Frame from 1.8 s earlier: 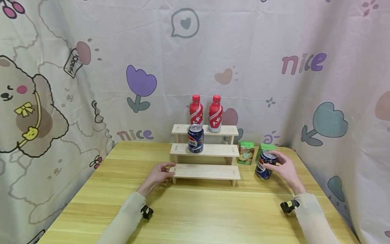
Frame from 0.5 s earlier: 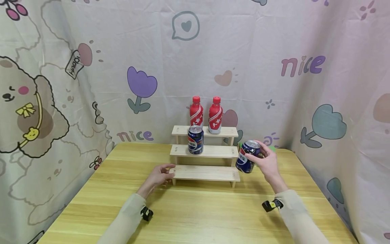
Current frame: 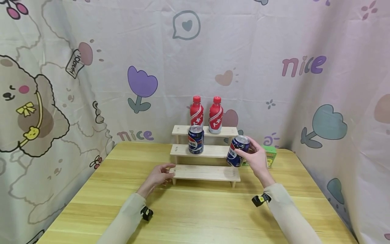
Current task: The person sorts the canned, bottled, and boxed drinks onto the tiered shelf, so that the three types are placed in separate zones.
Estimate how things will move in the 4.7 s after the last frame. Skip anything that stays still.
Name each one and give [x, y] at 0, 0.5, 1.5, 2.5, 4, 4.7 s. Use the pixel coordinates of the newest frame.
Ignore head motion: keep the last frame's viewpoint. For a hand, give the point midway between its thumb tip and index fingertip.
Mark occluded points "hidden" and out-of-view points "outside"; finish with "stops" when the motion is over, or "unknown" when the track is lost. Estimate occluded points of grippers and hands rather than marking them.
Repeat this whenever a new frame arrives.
blue Pepsi can: [238, 151] [230, 145] [216, 141] stops
right hand: [237, 143] [229, 139] [212, 133] [213, 133] [232, 145] [248, 149]

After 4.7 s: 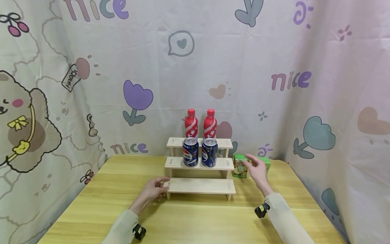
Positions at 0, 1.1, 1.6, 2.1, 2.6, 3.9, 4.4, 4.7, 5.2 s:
green and orange juice box: [240, 166] [240, 166] [238, 168] [241, 167] [246, 166] [234, 175] [221, 176] [217, 176] [210, 176]
right hand: [242, 159] [239, 159] [238, 162] [242, 162] [249, 161] [237, 167] [223, 168] [219, 169] [211, 170]

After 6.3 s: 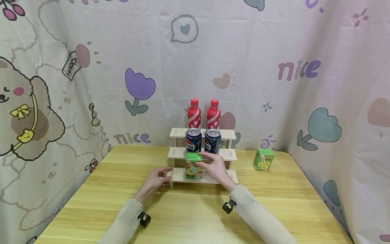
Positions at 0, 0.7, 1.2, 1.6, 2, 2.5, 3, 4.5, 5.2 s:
right hand: [192, 160] [193, 159] [202, 160] [208, 160] [218, 159] [232, 156] [247, 154] [264, 156] [262, 157]

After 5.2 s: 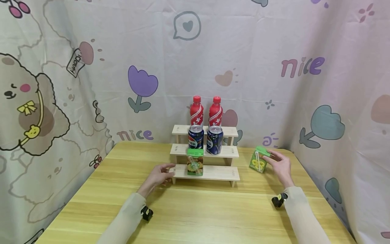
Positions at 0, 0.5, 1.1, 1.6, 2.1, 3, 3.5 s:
green and yellow juice box: [259, 159] [255, 162] [250, 164] [240, 166] [231, 165] [224, 164] [218, 164]
right hand: [264, 155] [262, 157] [256, 159] [246, 161] [236, 160] [225, 159] [219, 158]

